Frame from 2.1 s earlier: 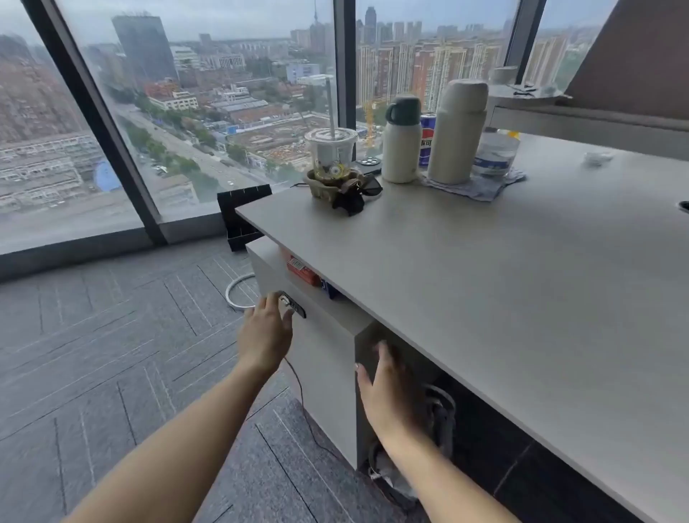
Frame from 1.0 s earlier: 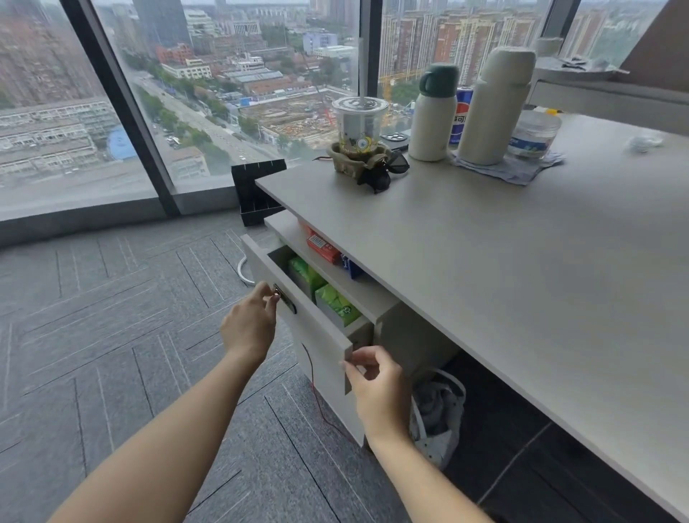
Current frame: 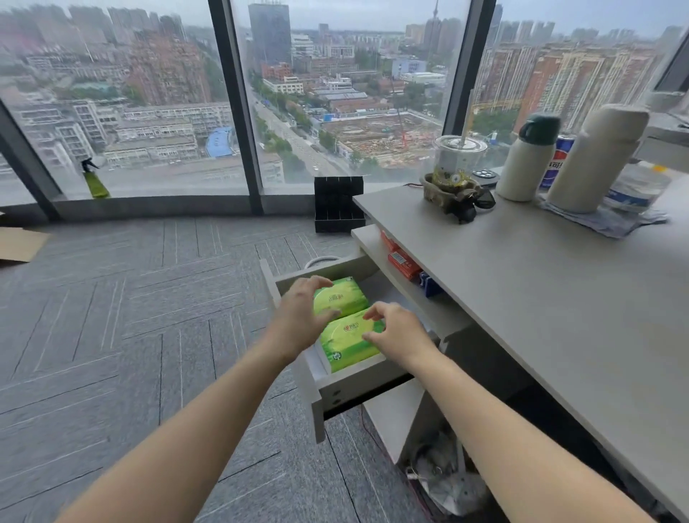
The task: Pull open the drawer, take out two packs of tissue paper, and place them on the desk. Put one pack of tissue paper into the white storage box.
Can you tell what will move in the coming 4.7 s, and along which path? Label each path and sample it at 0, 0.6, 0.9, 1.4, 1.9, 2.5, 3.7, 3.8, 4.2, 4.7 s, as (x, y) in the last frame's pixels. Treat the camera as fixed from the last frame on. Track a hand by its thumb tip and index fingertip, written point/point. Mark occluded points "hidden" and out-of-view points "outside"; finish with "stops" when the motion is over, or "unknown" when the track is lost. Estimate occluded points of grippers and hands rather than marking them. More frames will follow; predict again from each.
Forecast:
green tissue pack: (353, 341) (356, 332) (355, 333) (358, 286) (522, 256) (657, 338) hidden hidden (624, 328) (624, 328)
green tissue pack: (338, 298) (338, 298) (338, 298) (338, 298) (338, 298) (338, 298) (333, 300) (334, 300) (336, 280) (386, 192)
left hand: (342, 312)/(334, 284) (356, 359)/(333, 323) (358, 356)/(340, 328) (350, 309)/(339, 270) (490, 282)/(485, 217) (586, 303)/(581, 264) (334, 310)/(303, 304) (333, 309)/(303, 302) (334, 290)/(301, 283) (378, 217)/(330, 178)
right hand: (361, 334)/(364, 319) (353, 352)/(364, 309) (362, 347)/(363, 315) (367, 304)/(365, 263) (525, 283)/(542, 214) (685, 328)/outside (347, 303)/(354, 297) (346, 304)/(354, 296) (350, 281)/(358, 268) (414, 210)/(435, 176)

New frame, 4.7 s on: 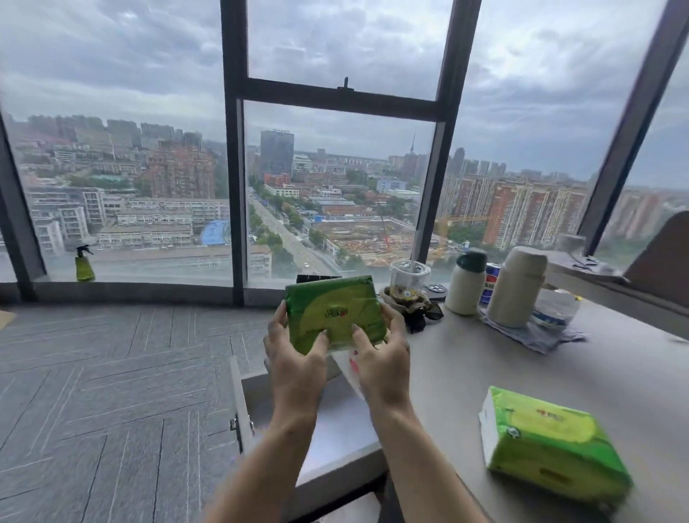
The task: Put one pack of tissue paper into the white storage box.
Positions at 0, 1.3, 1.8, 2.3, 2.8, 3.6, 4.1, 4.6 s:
grey desk drawer: (307, 429) (307, 429) (307, 429) (305, 435) (322, 428) (352, 402) stops
green tissue pack: (335, 313) outside outside stops
left hand: (328, 331)/(294, 299) outside (273, 478)/(281, 475) (248, 502)/(258, 477) (293, 486)/(300, 458) (372, 455)/(385, 434) (331, 439)/(350, 427) (542, 494)/(545, 452)
right hand: (357, 327)/(373, 302) outside outside outside outside/(309, 499) (380, 516)/(387, 464) (382, 492)/(384, 449) (610, 495)/(610, 447)

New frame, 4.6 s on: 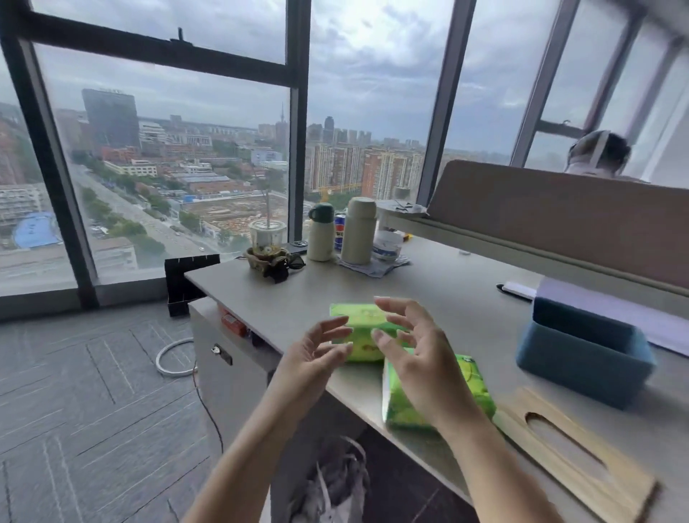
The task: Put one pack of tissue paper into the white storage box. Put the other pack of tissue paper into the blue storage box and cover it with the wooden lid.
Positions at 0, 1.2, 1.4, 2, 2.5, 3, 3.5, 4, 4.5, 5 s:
green tissue pack: (436, 393) (610, 333) outside outside outside outside outside stops
left hand: (344, 351)/(347, 326) (603, 361)/(575, 291) outside/(686, 286) outside outside outside outside outside outside outside
right hand: (368, 331)/(366, 302) (632, 354)/(662, 314) outside outside outside outside outside outside outside outside

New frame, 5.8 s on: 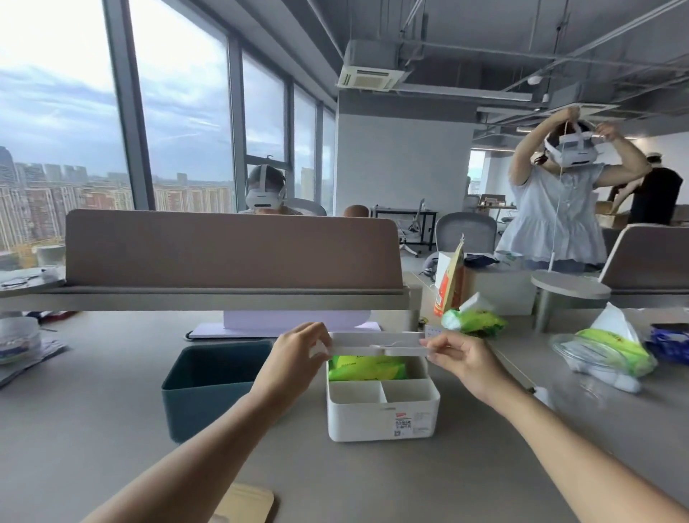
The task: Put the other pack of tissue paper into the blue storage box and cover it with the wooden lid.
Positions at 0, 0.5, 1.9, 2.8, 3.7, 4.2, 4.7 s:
white slotted box lid: (377, 343) (376, 360) (379, 367) stops
left hand: (327, 354)/(329, 348) (323, 384)/(334, 380) (350, 375)/(351, 352) (366, 362)/(343, 337) outside/(6, 362) outside outside
right hand: (430, 361)/(432, 356) (432, 400)/(431, 398) (408, 372)/(400, 357) (383, 357)/(391, 332) (101, 385)/(102, 349) outside outside

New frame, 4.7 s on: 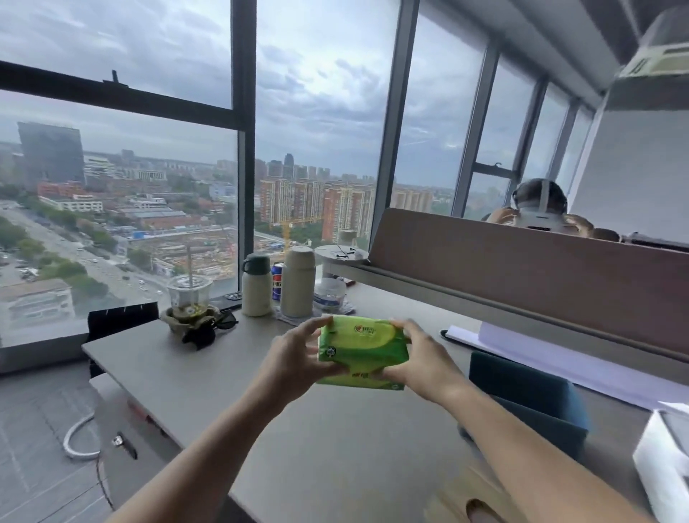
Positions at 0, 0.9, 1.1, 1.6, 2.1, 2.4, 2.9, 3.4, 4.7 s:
green tissue pack: (363, 352) (520, 377) (513, 385) stops
wooden slotted lid: (479, 505) (479, 505) (479, 505) (479, 505) (479, 505) outside (504, 483) (514, 386) (506, 387)
left hand: (347, 382)/(333, 322) (524, 379)/(507, 344) (512, 385)/(499, 358) (510, 372)/(510, 366) outside/(509, 466) outside/(494, 475) outside/(522, 457) (500, 407)/(511, 337) (494, 397)/(499, 346)
right hand: (371, 377)/(381, 324) (551, 395)/(560, 361) (550, 397)/(561, 367) (564, 394)/(556, 397) outside/(539, 500) outside/(540, 514) outside/(557, 454) (569, 432)/(554, 354) (553, 418)/(542, 362)

